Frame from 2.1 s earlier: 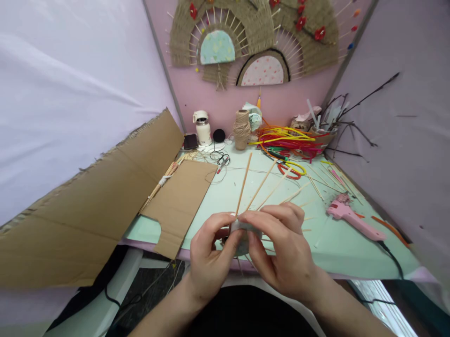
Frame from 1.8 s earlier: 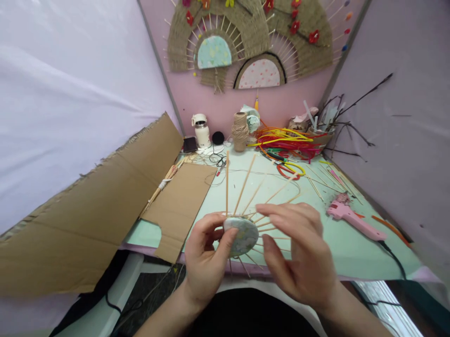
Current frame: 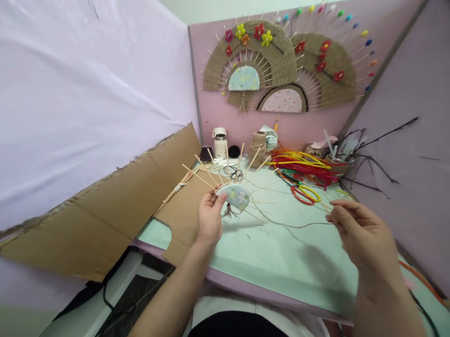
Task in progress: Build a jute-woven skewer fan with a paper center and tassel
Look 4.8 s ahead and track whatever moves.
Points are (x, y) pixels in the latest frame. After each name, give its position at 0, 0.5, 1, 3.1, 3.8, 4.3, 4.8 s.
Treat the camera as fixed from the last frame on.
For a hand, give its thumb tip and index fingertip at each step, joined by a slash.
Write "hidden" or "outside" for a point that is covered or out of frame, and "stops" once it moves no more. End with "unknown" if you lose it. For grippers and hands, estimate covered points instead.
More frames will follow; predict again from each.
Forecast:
skewer fan with pale blue paper center: (233, 196) (211, 209) (210, 223) (250, 185) (245, 186) (243, 187) (241, 187)
length of jute twine: (295, 226) (276, 198) (271, 193) (260, 239) (255, 233) (239, 255) (254, 219)
left hand: (226, 191)/(220, 186) (203, 193)/(201, 191) (206, 202)/(205, 200) (247, 182)/(241, 181) (241, 187)/(238, 186) (237, 187)/(236, 186) (241, 187)/(236, 183)

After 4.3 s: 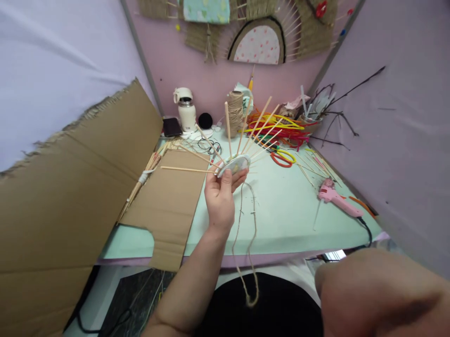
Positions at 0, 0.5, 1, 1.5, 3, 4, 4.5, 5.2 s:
skewer fan with pale blue paper center: (233, 166) (231, 166) (225, 164) (235, 168) (244, 167) (251, 174) stops
pink hot glue gun: (336, 199) (336, 199) (336, 199) (336, 199) (333, 193) (323, 204) (305, 210) (304, 208)
length of jute twine: (252, 253) (256, 204) (256, 243) (257, 247) (268, 247) stops
left hand: (228, 168)/(224, 166) (233, 167)/(223, 162) (224, 165)/(217, 169) (237, 170)/(229, 167) (249, 173)/(238, 165) (258, 179)/(254, 167) stops

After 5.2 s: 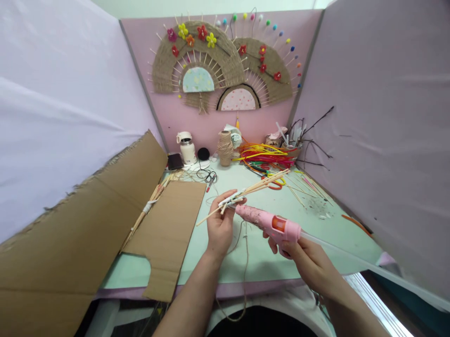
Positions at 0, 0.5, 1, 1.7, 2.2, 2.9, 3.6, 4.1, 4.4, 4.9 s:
pink hot glue gun: (273, 226) (273, 225) (277, 223) (282, 219) (284, 214) (286, 211) (286, 208) (313, 204) (319, 212) (325, 216)
left hand: (235, 204)/(233, 193) (235, 202)/(234, 192) (236, 202)/(234, 192) (235, 202)/(233, 192) (234, 201)/(232, 192) (234, 201)/(231, 192) (232, 201)/(229, 193) (225, 197)/(220, 194) (226, 198)/(222, 196) (228, 199)/(226, 194)
right hand: (281, 236)/(273, 248) (281, 236)/(273, 247) (283, 232)/(279, 247) (287, 228)/(278, 241) (292, 225)/(281, 238) (291, 221)/(282, 235) (290, 217)/(280, 228) (308, 206)/(311, 207) (314, 210)/(325, 208) (240, 206)/(241, 211)

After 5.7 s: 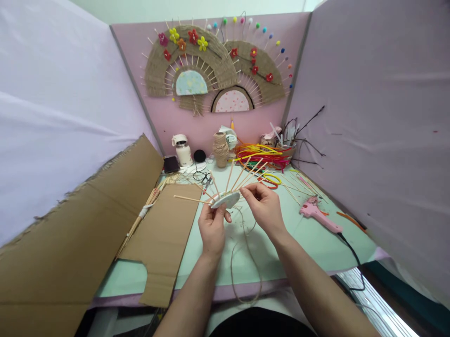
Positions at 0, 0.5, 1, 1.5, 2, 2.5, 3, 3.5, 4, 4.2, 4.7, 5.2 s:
length of jute twine: (256, 267) (258, 267) (258, 266) (255, 266) (255, 264) (256, 266) (249, 300) stops
right hand: (241, 187)/(242, 194) (242, 189)/(242, 196) (241, 192)/(240, 200) (250, 207)/(246, 205) (242, 209)/(232, 206) (238, 207)/(233, 205) (233, 215)/(227, 208) (232, 213)/(228, 205) (232, 217)/(224, 208) (230, 216)/(224, 208) (240, 222)/(234, 216) (235, 218)/(227, 209)

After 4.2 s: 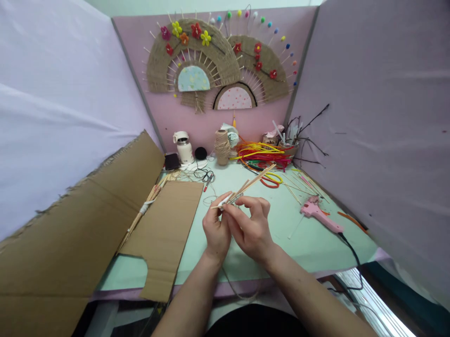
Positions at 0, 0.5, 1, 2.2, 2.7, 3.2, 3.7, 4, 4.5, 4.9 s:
length of jute twine: (248, 298) (249, 297) (249, 297) (260, 271) stops
left hand: (229, 205)/(229, 196) (228, 203)/(227, 195) (228, 203)/(226, 195) (229, 202)/(227, 197) (227, 201)/(225, 199) (225, 198)/(222, 198) (232, 198)/(228, 196) (237, 201)/(233, 199) (241, 205)/(235, 199) (241, 207)/(236, 200)
right hand: (231, 214)/(225, 205) (241, 220)/(235, 214) (236, 215)/(229, 207) (246, 211)/(249, 197) (243, 215)/(249, 200) (248, 211)/(252, 195) (245, 214)/(249, 199) (249, 211)/(252, 197) (251, 219)/(253, 204) (251, 223)/(252, 210)

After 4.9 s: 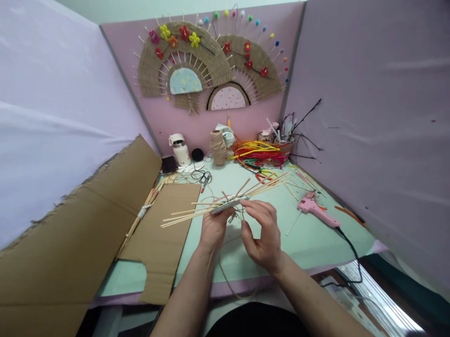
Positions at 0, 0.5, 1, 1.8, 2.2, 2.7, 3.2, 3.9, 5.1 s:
skewer fan with pale blue paper center: (229, 204) (229, 204) (220, 200) (221, 199) (224, 203) stops
pink hot glue gun: (315, 209) (315, 209) (311, 204) (323, 191) (299, 222) (292, 220) (292, 219) (293, 218) (296, 215)
length of jute twine: (255, 271) (255, 270) (258, 264) (252, 262) stops
left hand: (236, 207)/(231, 200) (235, 207)/(230, 196) (225, 203)/(217, 195) (225, 203)/(219, 197) (234, 208)/(230, 197) stops
right hand: (245, 222)/(243, 210) (254, 226)/(257, 212) (310, 204)/(315, 197) (324, 199)/(309, 199) (301, 234)/(281, 232) (296, 231)/(280, 237) (296, 230)/(280, 235) (298, 231)/(286, 239) (301, 225)/(293, 237)

